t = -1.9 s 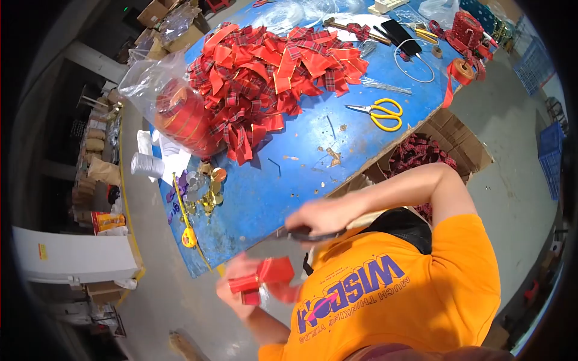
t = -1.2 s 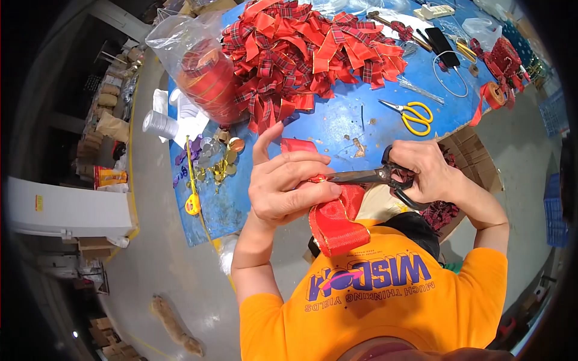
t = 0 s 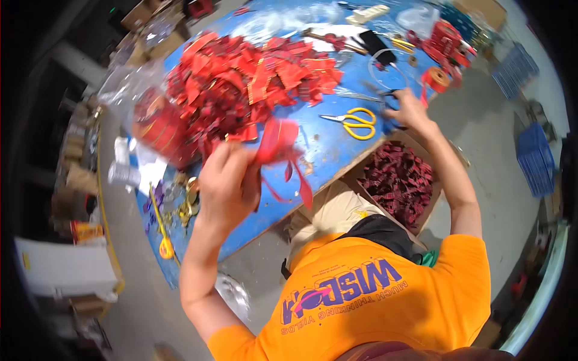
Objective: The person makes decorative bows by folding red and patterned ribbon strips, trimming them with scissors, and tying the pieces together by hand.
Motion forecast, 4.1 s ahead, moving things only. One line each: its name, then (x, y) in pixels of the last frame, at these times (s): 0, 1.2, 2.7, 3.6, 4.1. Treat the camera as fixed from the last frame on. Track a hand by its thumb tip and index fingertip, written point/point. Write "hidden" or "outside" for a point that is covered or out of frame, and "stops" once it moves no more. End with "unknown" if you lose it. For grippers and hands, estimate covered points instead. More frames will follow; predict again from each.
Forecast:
red and plaid layered bow: (275, 152) (261, 127) (268, 122) (265, 132) (282, 135)
left hand: (254, 160)/(256, 155) (254, 113)/(249, 127) (262, 102)/(259, 111) (263, 113)/(256, 120) (266, 115)/(267, 119)
right hand: (388, 112)/(392, 97) (281, 122)/(284, 123) (278, 133)/(282, 142) (277, 142)/(271, 154) (333, 149)/(317, 154)

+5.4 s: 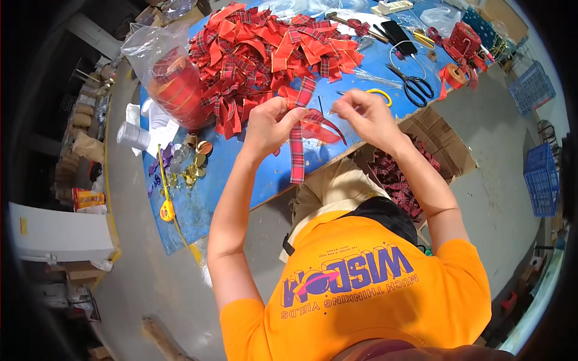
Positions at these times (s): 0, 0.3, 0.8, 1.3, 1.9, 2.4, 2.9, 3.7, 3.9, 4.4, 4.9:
red and plaid layered bow: (303, 122) (303, 115) (304, 149) (367, 207) (372, 212) (365, 170) (305, 126) (292, 117) (295, 113) (284, 69) (297, 80)
left hand: (301, 111)/(298, 113) (303, 104)/(299, 105) (299, 142)/(300, 145) (378, 198)/(375, 205) (377, 207)/(380, 210) (366, 157)/(366, 162) (307, 127)/(303, 127) (294, 123)/(289, 112) (297, 126)/(284, 117) (288, 66)/(277, 83) (296, 78)/(288, 86)
right hand: (334, 109)/(336, 114) (313, 114)/(316, 120) (402, 202)/(396, 220) (414, 212)/(399, 216) (424, 215)/(409, 221) (419, 199)/(414, 208) (315, 110)/(303, 115) (303, 116)/(306, 113) (303, 107)/(313, 107) (302, 94)/(300, 96) (305, 97)/(312, 110)

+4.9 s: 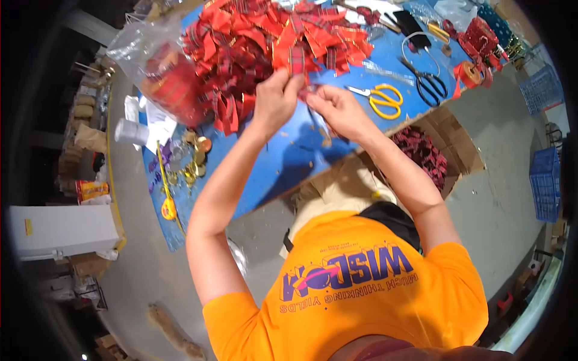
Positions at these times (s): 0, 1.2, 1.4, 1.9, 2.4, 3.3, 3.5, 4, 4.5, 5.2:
red and plaid layered bow: (300, 79) (321, 104) (331, 88) (341, 81) (339, 80) (340, 95) (329, 61) (298, 28) hidden hidden
left hand: (299, 77)/(290, 86) (300, 96)/(285, 69) (293, 97)/(286, 81) (301, 107)/(301, 120) (306, 101)/(321, 99) (300, 133)/(311, 146) (297, 153)/(303, 160) (376, 193)/(354, 110) (357, 175)/(368, 157) (375, 139)/(380, 127)
right hand: (308, 99)/(317, 114) (329, 108)/(326, 95) (337, 90)/(336, 83) (345, 77)/(341, 78) (341, 72)/(343, 76) (346, 93)/(345, 89) (338, 54)/(335, 53) (304, 15)/(303, 2) (471, 112)/(474, 104) (453, 148)/(449, 148)

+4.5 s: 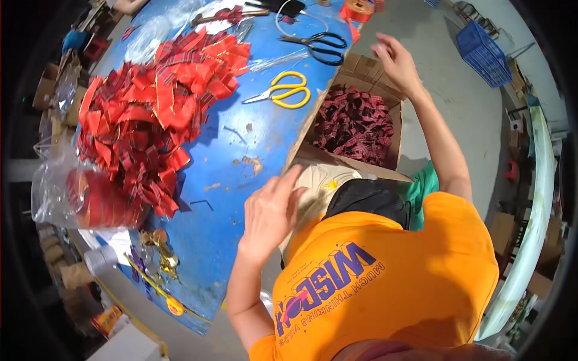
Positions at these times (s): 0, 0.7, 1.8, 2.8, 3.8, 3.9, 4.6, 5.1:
red plaid ribbon bow: (229, 14) (229, 14) (229, 14) (229, 14) outside (260, 8) (308, 71) (234, 110)
red ribbon with roll: (357, 11) (357, 11) (351, 96) outside outside outside (319, 122) (326, 137)
left hand: (300, 191)/(299, 168) (299, 136)/(296, 121) (347, 187)/(344, 179) (269, 200)/(268, 209) (266, 200)/(265, 205) (266, 200)/(265, 204) (278, 265)/(279, 271) (248, 218)/(248, 208)
right hand: (379, 47)/(378, 37) (381, 88)/(376, 89) (362, 139)/(349, 132) (237, 29)/(234, 23) outside outside (369, 50)/(334, 48) (344, 82)/(275, 78)

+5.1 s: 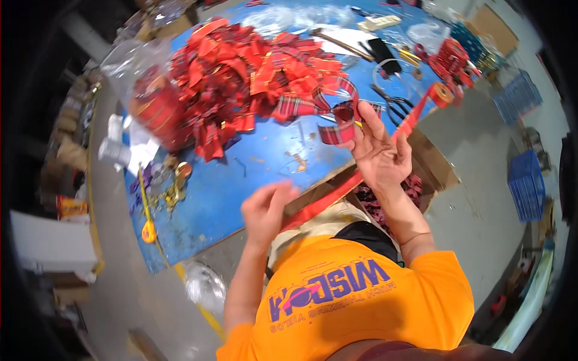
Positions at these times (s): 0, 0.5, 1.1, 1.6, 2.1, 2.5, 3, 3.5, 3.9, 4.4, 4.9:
red plaid ribbon bow: (327, 108) (276, 151) (292, 155) (281, 131) (295, 134) (296, 140) (300, 152) (315, 157) (324, 150) (336, 151) (346, 166)
left hand: (283, 189)/(287, 183) (281, 145)/(283, 140) (287, 160)/(288, 159) (278, 135)/(278, 143) (289, 134)/(289, 136) (291, 140)/(295, 144) (305, 156)/(310, 148) (306, 164)/(314, 150) (320, 150)/(322, 153) (326, 149)/(328, 159) (342, 162)/(343, 162)
right hand: (404, 131)/(365, 105) (331, 169)/(313, 164) (303, 154)/(297, 153) (317, 132)/(312, 130) (299, 166)/(296, 177) (320, 164)/(325, 165) (318, 133)/(308, 121) (328, 163)/(329, 161) (338, 157)/(332, 149) (351, 161)/(347, 151) (362, 159)/(362, 159)

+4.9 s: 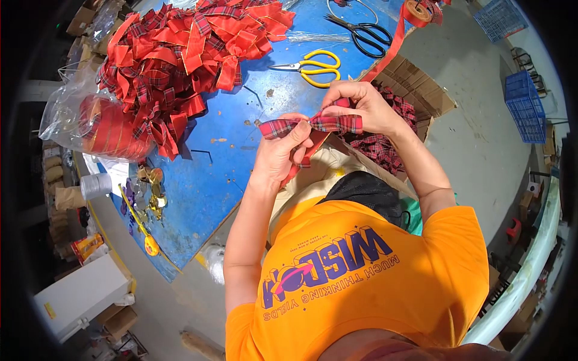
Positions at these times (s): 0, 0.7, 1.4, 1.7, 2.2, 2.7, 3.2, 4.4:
red plaid ribbon bow: (310, 125) (296, 129) (317, 113) (310, 111) (307, 31) (308, 37) (311, 41) (311, 41)
red ribbon with roll: (375, 72) (375, 72) (375, 72) (375, 72) (375, 72) (375, 72) (327, 123) (339, 196)
left hand: (301, 124)/(305, 120) (292, 117)/(289, 115) (328, 139)/(330, 140) (323, 137)/(322, 136) (311, 41)/(300, 46) (309, 50)/(280, 59) (292, 162)/(289, 167) (213, 256)/(209, 254)
right hand: (326, 113)/(327, 112) (312, 144)/(309, 128) (316, 117)/(321, 127) (306, 109)/(315, 128) (299, 24)/(306, 21) (301, 25)/(311, 22) (343, 128)/(338, 119) (339, 212)/(322, 178)

